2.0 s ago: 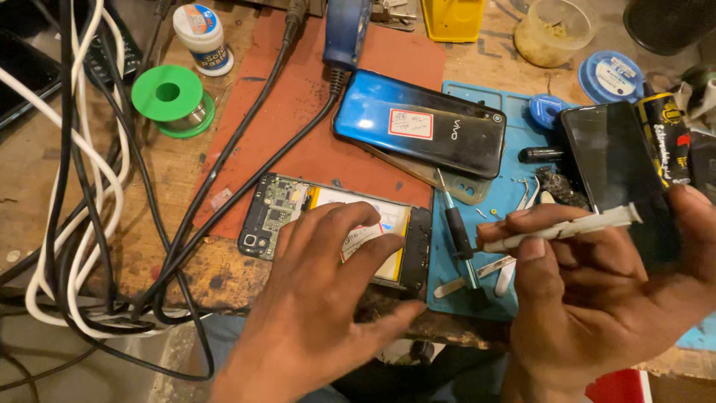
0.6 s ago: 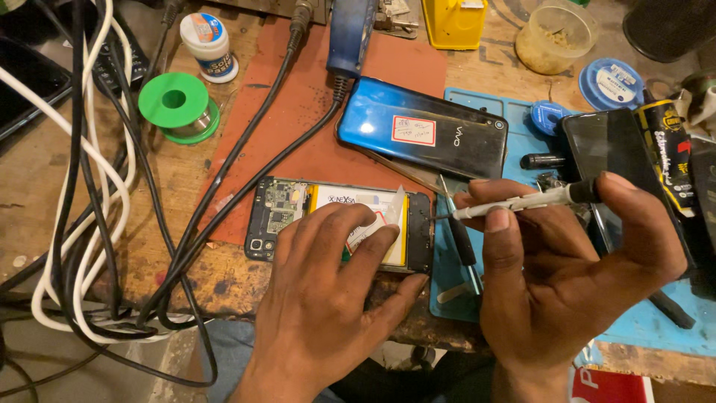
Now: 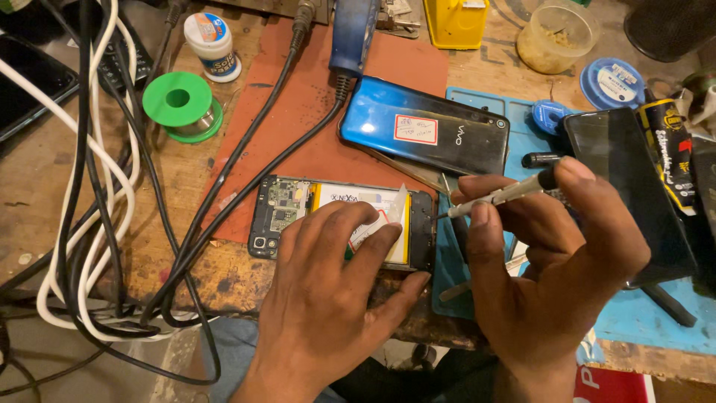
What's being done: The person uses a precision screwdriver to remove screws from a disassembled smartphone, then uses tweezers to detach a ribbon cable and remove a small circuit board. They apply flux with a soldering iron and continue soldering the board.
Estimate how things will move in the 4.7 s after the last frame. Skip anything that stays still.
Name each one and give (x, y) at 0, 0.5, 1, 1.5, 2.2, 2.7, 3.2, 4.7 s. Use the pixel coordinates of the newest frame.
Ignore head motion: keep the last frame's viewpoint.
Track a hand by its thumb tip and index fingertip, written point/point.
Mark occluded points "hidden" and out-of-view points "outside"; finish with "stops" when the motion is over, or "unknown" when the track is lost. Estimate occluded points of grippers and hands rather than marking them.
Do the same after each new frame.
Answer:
white precision screwdriver with black cap: (506, 194) (483, 185) (498, 177) (491, 183) (497, 181) (502, 183) (533, 185) (504, 252)
right hand: (480, 212)/(566, 193) (463, 207)/(543, 172) (472, 204)/(556, 164) (467, 207)/(552, 172) (457, 207)/(562, 167) (464, 211)/(565, 177) (493, 205)/(637, 156) (476, 269)/(569, 229)

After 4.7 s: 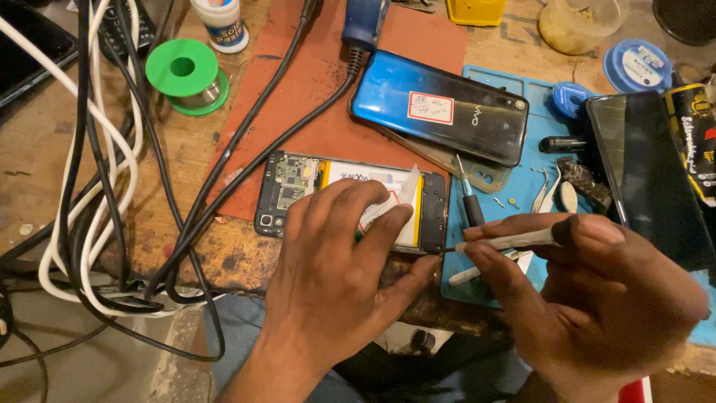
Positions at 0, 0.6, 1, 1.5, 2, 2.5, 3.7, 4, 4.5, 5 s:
white precision screwdriver with black cap: (517, 240) (524, 229) (520, 226) (518, 229) (521, 226) (549, 222) (526, 218) (515, 222) (488, 235) (502, 223)
right hand: (485, 256)/(589, 216) (491, 236)/(619, 211) (485, 237)/(594, 193) (470, 246)/(583, 210) (475, 243)/(600, 202) (489, 239)/(633, 193) (473, 237)/(605, 201) (459, 245)/(572, 204) (442, 253)/(546, 206) (459, 244)/(570, 209)

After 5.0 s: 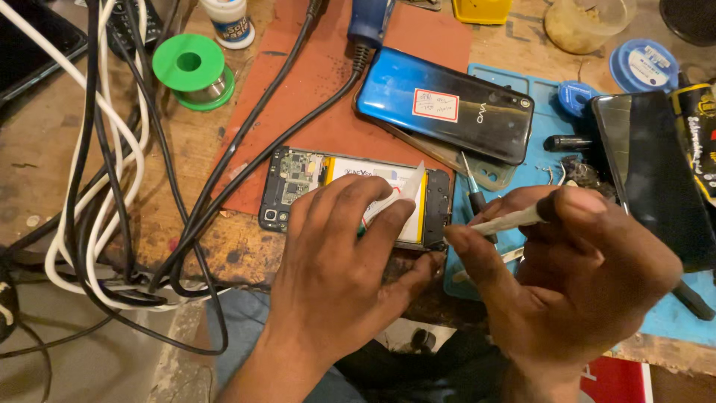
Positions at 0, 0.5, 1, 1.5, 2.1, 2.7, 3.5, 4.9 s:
white precision screwdriver with black cap: (506, 222) (490, 228) (498, 227) (500, 225) (516, 224) (514, 227) (511, 227) (548, 173)
right hand: (462, 242)/(574, 208) (455, 247)/(552, 212) (456, 237)/(569, 202) (464, 240)/(572, 200) (481, 231)/(581, 194) (466, 243)/(579, 206) (459, 243)/(591, 203) (513, 198)/(633, 175)

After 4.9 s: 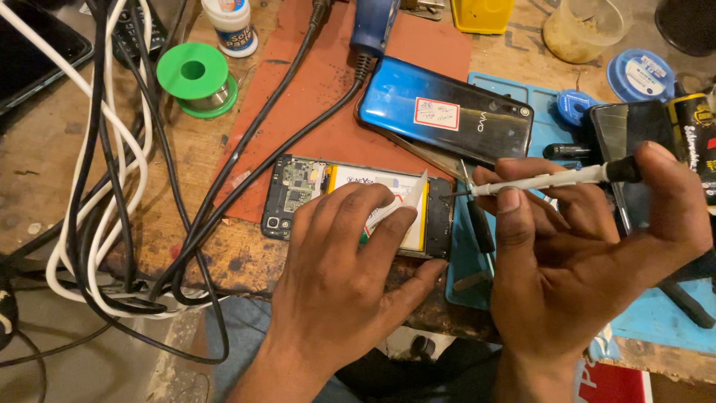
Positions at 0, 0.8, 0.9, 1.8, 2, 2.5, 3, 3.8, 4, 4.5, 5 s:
white precision screwdriver with black cap: (548, 180) (556, 203) (568, 201) (535, 179) (545, 182) (599, 213) (564, 194) (556, 196) (556, 195) (601, 244) (547, 251)
right hand: (514, 205)/(632, 184) (524, 224)/(657, 196) (531, 221)/(673, 193) (503, 204)/(615, 178) (510, 205)/(635, 180) (565, 224)/(679, 221) (537, 207)/(655, 189) (535, 192)/(650, 167) (535, 190)/(657, 166) (572, 215)/(596, 224) (525, 251)/(532, 222)

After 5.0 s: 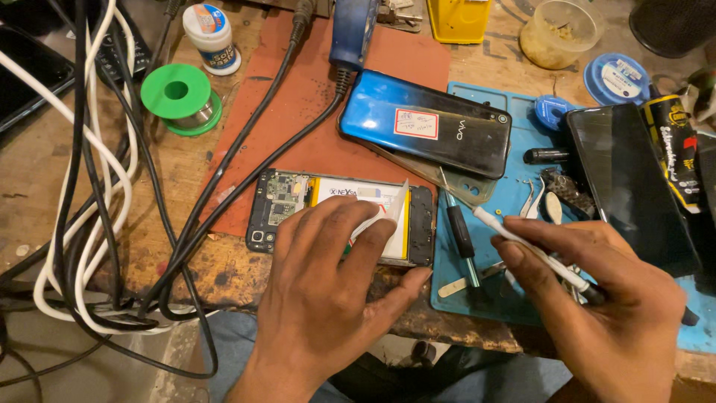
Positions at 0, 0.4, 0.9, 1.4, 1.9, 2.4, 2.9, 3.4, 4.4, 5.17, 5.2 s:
white precision screwdriver with black cap: (535, 253) (525, 264) (525, 262) (523, 249) (509, 229) (506, 227) (500, 228) (499, 228) (487, 232) (477, 231) (477, 231)
small black plastic phone bottom cover: (421, 226) (421, 226) (421, 226) (421, 226) (421, 226) (421, 226) (421, 226) (421, 226) (421, 226) (413, 208) (414, 208)
left hand: (420, 277)/(387, 224) (417, 277)/(386, 226) (419, 276)/(385, 227) (418, 276)/(385, 228) (418, 278)/(387, 227) (418, 276)/(383, 226) (416, 273)/(384, 226) (423, 275)/(385, 229) (423, 253)/(383, 225) (411, 250)/(381, 224) (411, 249)/(381, 224)
right hand: (514, 254)/(519, 225) (510, 272)/(513, 246) (518, 269)/(512, 242) (520, 269)/(514, 240) (529, 259)/(509, 226) (515, 240)/(509, 217) (492, 242)/(491, 213) (487, 239)/(485, 216) (477, 247)/(477, 221) (471, 247)/(471, 223) (472, 247)/(471, 222)

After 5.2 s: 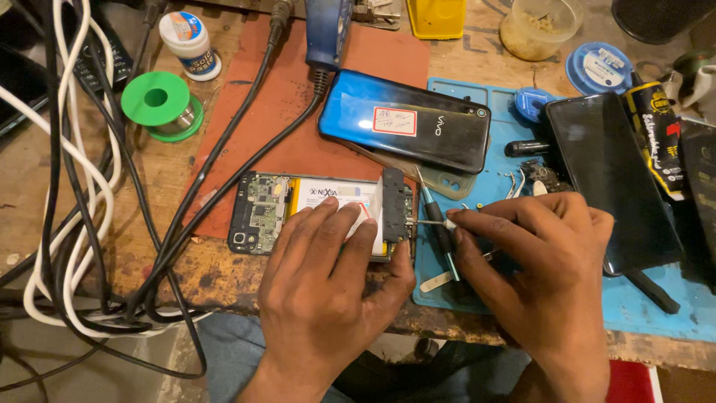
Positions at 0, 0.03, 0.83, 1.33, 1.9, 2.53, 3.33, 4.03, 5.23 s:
white precision screwdriver with black cap: (464, 226) (464, 225) (448, 196) (422, 171) (420, 158) (506, 138) (480, 112) (534, 216) (546, 225)
small black plastic phone bottom cover: (394, 205) (394, 205) (393, 205) (396, 202) (399, 202) (455, 188) (445, 172) (437, 158) (437, 158)
left hand: (398, 246)/(367, 222) (398, 246)/(367, 222) (385, 268)/(364, 215) (392, 272)/(366, 219) (398, 271)/(369, 217) (402, 271)/(371, 216) (401, 269)/(372, 215) (385, 231)/(368, 214) (409, 244)/(368, 177)
right hand: (460, 242)/(458, 217) (460, 242)/(458, 217) (397, 252)/(436, 179) (408, 249)/(425, 162) (411, 234)/(426, 150) (438, 207)/(508, 147) (413, 142)/(498, 132) (469, 237)/(527, 248) (444, 267)/(470, 224)

